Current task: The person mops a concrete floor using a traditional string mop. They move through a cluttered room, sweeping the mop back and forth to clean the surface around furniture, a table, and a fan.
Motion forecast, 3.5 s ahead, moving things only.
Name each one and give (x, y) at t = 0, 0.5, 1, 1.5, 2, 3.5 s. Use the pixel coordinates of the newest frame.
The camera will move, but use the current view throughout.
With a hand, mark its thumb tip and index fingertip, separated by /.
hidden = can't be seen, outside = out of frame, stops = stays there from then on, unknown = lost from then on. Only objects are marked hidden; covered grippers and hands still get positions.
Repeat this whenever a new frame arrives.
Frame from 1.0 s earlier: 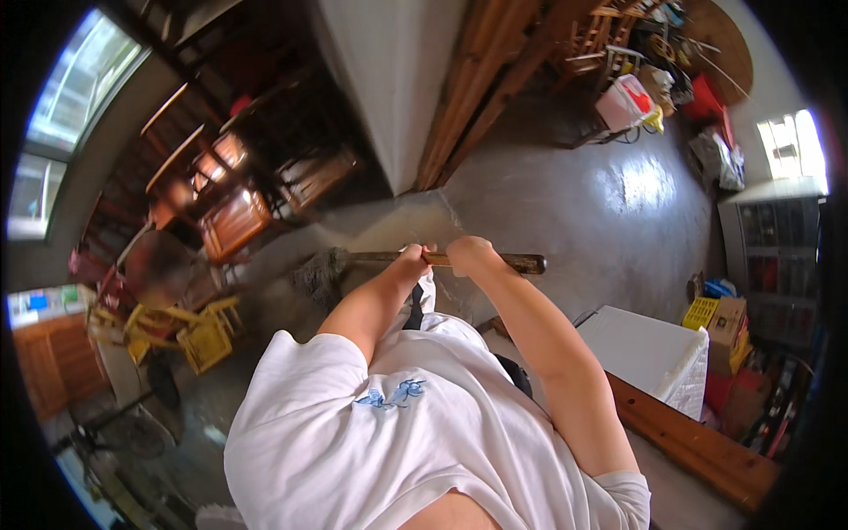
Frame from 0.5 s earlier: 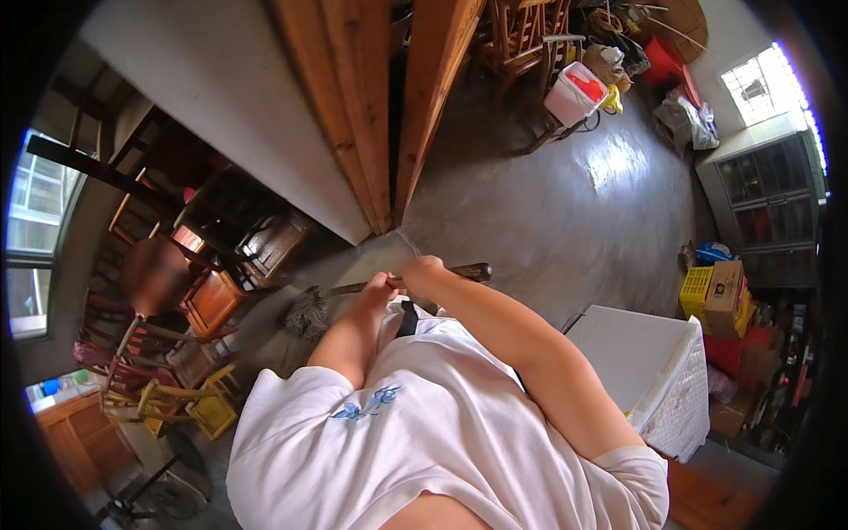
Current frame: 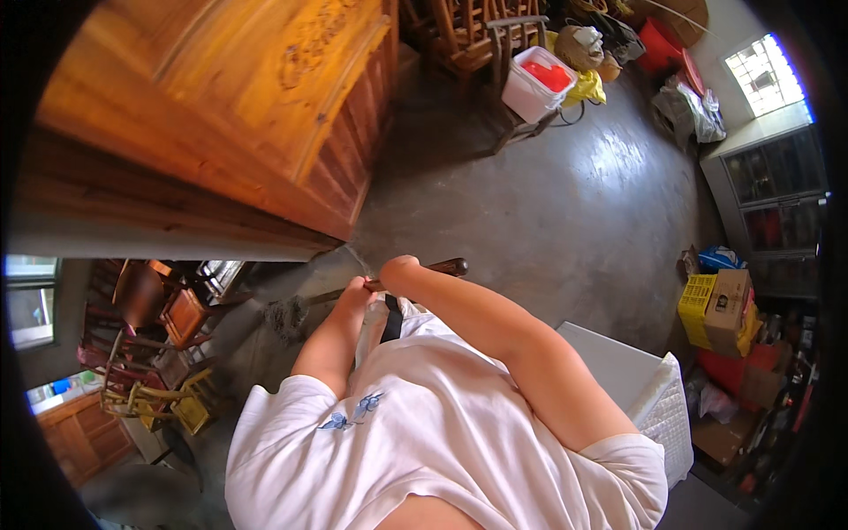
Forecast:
wooden-handled string mop: (337, 294) (479, 233) (570, 207) (615, 193) (616, 153) (550, 58)
left hand: (367, 279)/(365, 278) (486, 238)/(489, 238) (564, 221)/(567, 221) (604, 210)/(605, 210) (602, 165)/(603, 165) (603, 117)/(596, 109)
right hand: (396, 290)/(393, 285) (554, 250)/(547, 243) (631, 227)/(625, 225) (669, 213)/(664, 211) (662, 163)/(658, 162) (571, 71)/(561, 64)

